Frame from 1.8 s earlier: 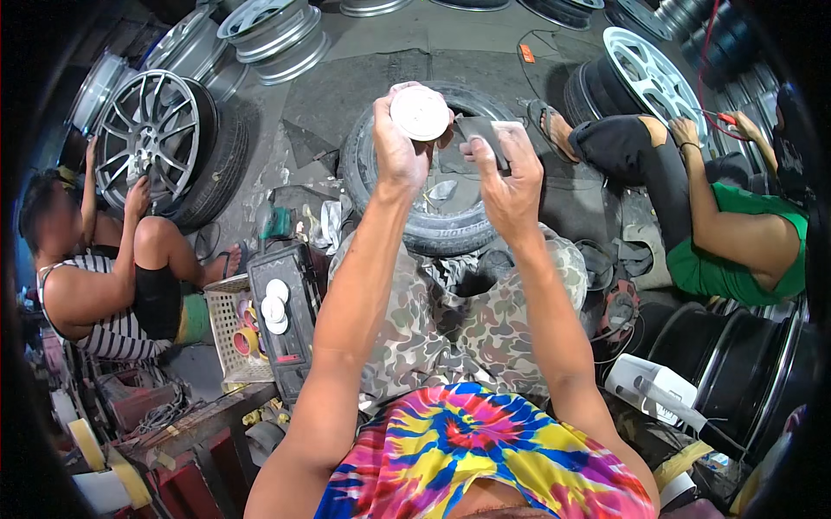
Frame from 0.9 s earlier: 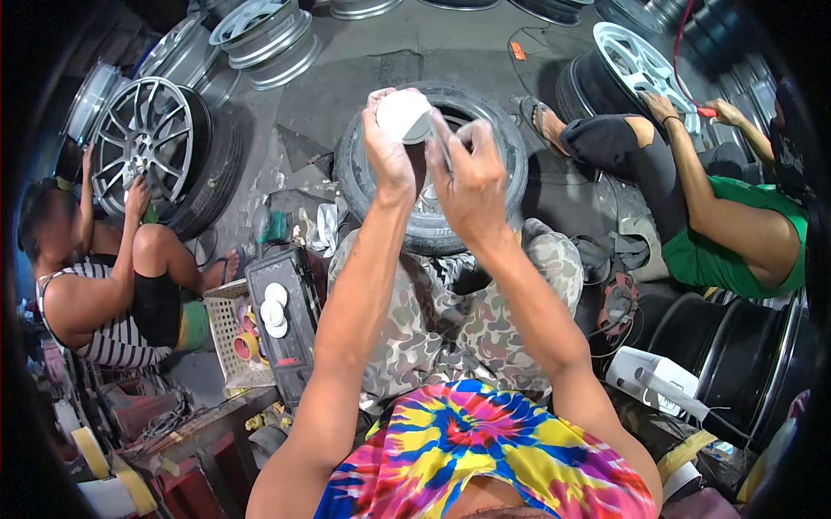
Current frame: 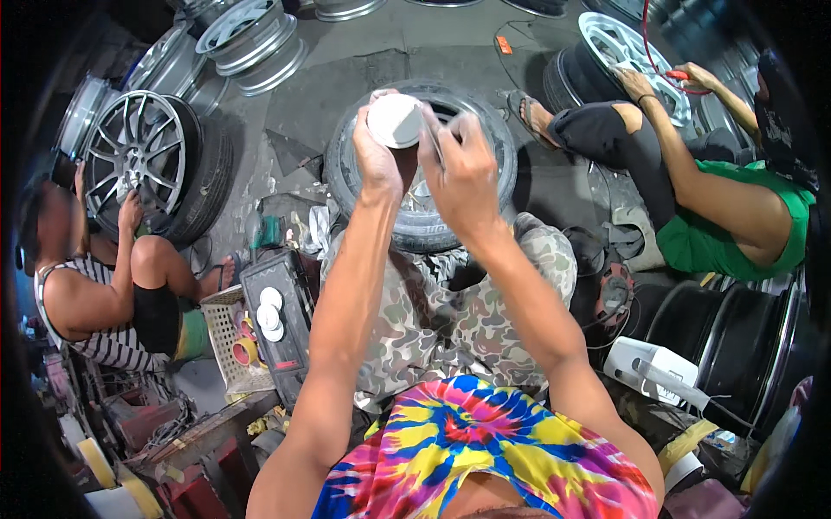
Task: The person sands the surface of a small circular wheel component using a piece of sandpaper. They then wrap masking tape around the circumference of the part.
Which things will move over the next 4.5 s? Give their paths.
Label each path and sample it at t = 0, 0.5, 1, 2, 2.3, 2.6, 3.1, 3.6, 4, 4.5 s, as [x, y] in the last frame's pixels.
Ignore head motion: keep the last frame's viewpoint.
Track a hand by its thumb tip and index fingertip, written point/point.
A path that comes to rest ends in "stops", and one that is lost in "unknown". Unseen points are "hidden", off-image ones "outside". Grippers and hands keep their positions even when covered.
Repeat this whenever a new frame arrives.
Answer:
white round wheel center cap: [395, 121] [400, 119] [404, 120] [415, 123] [423, 129] [423, 129] [421, 125] [413, 119] [419, 125] [424, 129]
gray piece of sandpaper: [431, 138] [438, 134] [432, 162] [438, 163] [424, 161] [427, 164] [429, 163] [425, 132] [432, 153] [445, 128]
left hand: [367, 107]/[392, 95] [372, 103]/[396, 93] [377, 102]/[403, 95] [394, 101]/[421, 97] [397, 102]/[426, 100] [400, 100]/[429, 102] [395, 102]/[421, 101] [392, 102]/[419, 103] [396, 106]/[421, 105] [407, 109]/[422, 111]
right hand: [422, 144]/[427, 110] [429, 139]/[431, 105] [425, 165]/[422, 134] [436, 172]/[427, 148] [435, 176]/[419, 151] [434, 178]/[422, 152] [415, 160]/[420, 144] [414, 137]/[422, 137] [424, 140]/[422, 149] [438, 122]/[431, 129]

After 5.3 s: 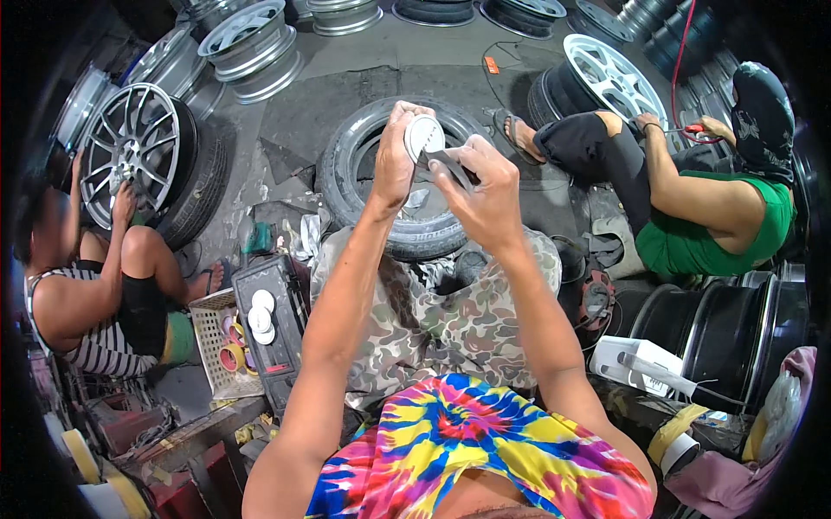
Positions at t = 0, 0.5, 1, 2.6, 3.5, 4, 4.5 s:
white round wheel center cap: [425, 139] [426, 151] [438, 185] [446, 183] [432, 146] stops
gray piece of sandpaper: [447, 166] [474, 161] [475, 165] [483, 185] [496, 187] [460, 170] [440, 142]
left hand: [402, 111]/[426, 115] [411, 114]/[441, 127] [440, 150]/[461, 161] [453, 150]/[468, 167] [414, 120]/[437, 126] [409, 115]/[434, 119] [415, 125]/[440, 129]
right hand: [441, 168]/[445, 160] [465, 160]/[478, 160] [467, 169]/[463, 155] [475, 186]/[482, 177] [491, 175]/[485, 176] [445, 182]/[457, 151] [425, 161]/[431, 124]

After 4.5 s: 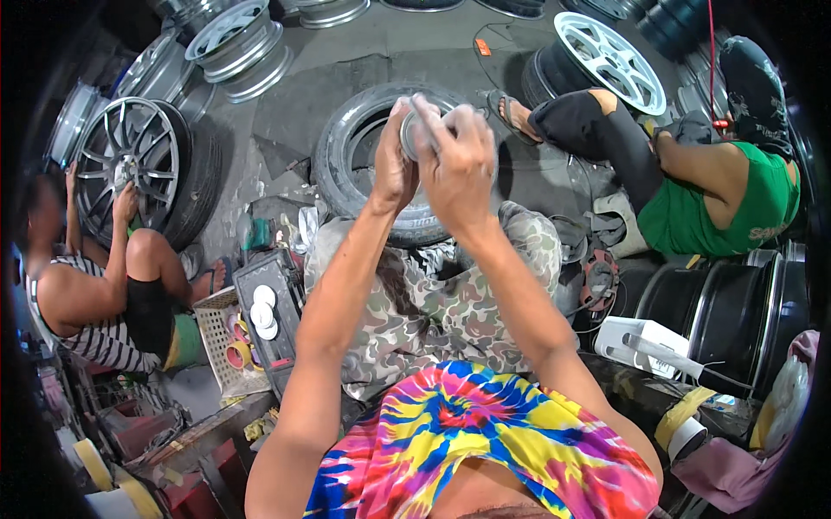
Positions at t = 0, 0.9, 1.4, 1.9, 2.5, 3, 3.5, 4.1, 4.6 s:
gray piece of sandpaper: [426, 125] [421, 140] [434, 121] [433, 171] [417, 182] [437, 177] [423, 171] [414, 142] [406, 166]
left hand: [400, 109]/[427, 112] [386, 101]/[420, 102] [392, 102]/[423, 106] [381, 106]/[409, 103] [391, 111]/[421, 113] [407, 114]/[435, 120] [415, 113]/[435, 120] [401, 112]/[432, 120] [391, 111]/[418, 116]
right hand: [411, 145]/[414, 108] [408, 144]/[416, 136] [430, 132]/[430, 107] [424, 169]/[422, 140] [411, 183]/[401, 153] [433, 183]/[421, 155] [418, 182]/[413, 150] [409, 156]/[410, 122] [405, 180]/[404, 147]

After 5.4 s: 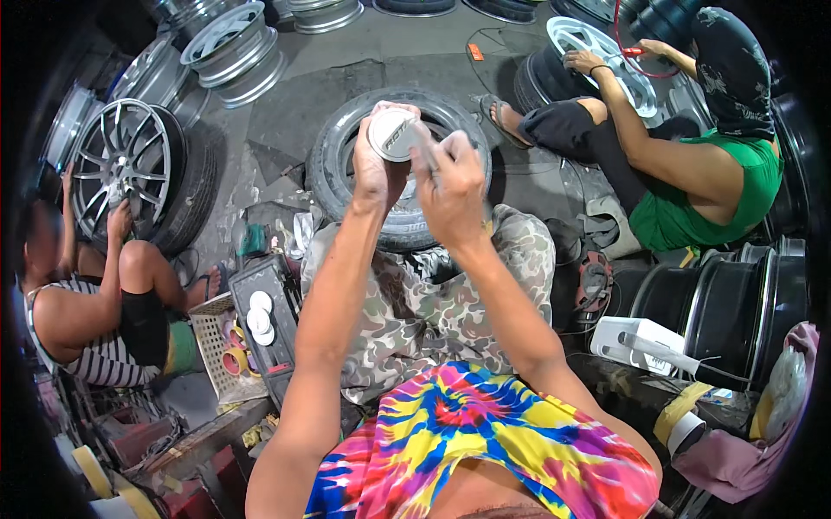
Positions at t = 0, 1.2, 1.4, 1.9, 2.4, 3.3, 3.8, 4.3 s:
white round wheel center cap: [395, 134] [395, 135] [399, 138] [412, 141] [407, 137] [412, 133] stops
gray piece of sandpaper: [425, 145] [428, 136] [441, 155] [426, 153] [427, 129] [396, 145] [418, 143] [409, 153]
left hand: [382, 114]/[400, 114] [379, 111]/[401, 113] [388, 110]/[410, 115] [402, 114]/[423, 125] [386, 110]/[411, 114] [403, 115]/[425, 123] [392, 112]/[422, 115] [395, 114]/[422, 120]
right hand: [410, 160]/[414, 129] [418, 143]/[420, 112] [428, 158]/[426, 131] [421, 171]/[418, 135] [419, 144]/[422, 118] [396, 162]/[390, 131] [409, 157]/[407, 134] [402, 174]/[404, 136]

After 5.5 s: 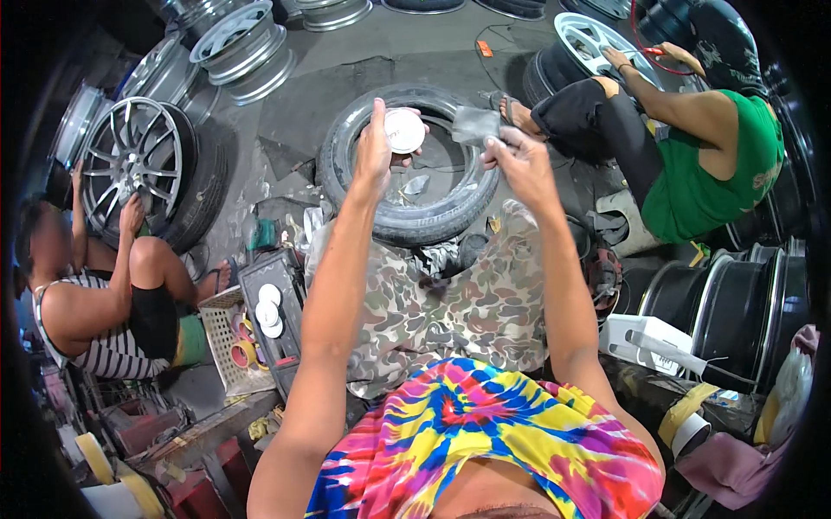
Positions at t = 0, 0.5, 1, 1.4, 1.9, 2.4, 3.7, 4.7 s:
white round wheel center cap: [403, 131] [408, 132] [425, 132] [411, 120] [338, 211] [296, 273] hidden [272, 337]
gray piece of sandpaper: [475, 126] [453, 147] [457, 124] [435, 113] [408, 126] [457, 141] [424, 175] [363, 226]
white round wheel center cap: [269, 295] [269, 295] [269, 295] [269, 295] [269, 295] [269, 295] [263, 263] [330, 263]
left hand: [380, 99]/[416, 114] [394, 104]/[414, 118] [414, 100]/[438, 128] [391, 97]/[427, 110] [359, 88]/[408, 106] [297, 273]/[286, 260] [284, 267]/[251, 252] [351, 282]/[319, 243]
right hand: [485, 141]/[483, 136] [462, 139]/[469, 140] [457, 125]/[455, 118] [425, 123]/[420, 114] [395, 136]/[393, 119] [467, 129]/[462, 124] [411, 180]/[413, 176] [345, 240]/[355, 234]

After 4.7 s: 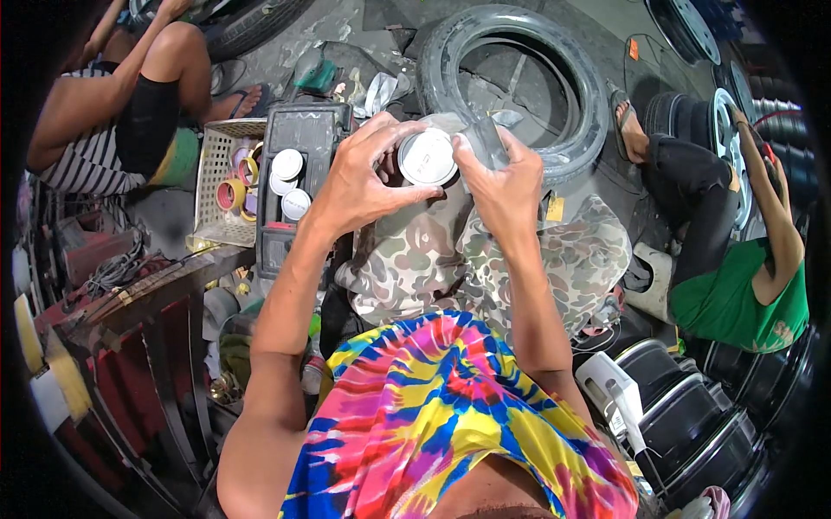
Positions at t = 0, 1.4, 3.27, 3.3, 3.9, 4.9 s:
white round wheel center cap: [426, 158] [434, 167] [601, 44] [615, 57] [582, 75] [595, 92]
left hand: [435, 193]/[425, 128] [441, 202]/[431, 135] outside/[576, 34] outside/[596, 45] [554, 29]/[563, 66] [569, 38]/[601, 73]
right hand: [459, 144]/[468, 143] [455, 166]/[471, 140] [547, 226]/[546, 228] [544, 227]/[544, 229] [536, 223]/[531, 226] [646, 54]/[648, 70]

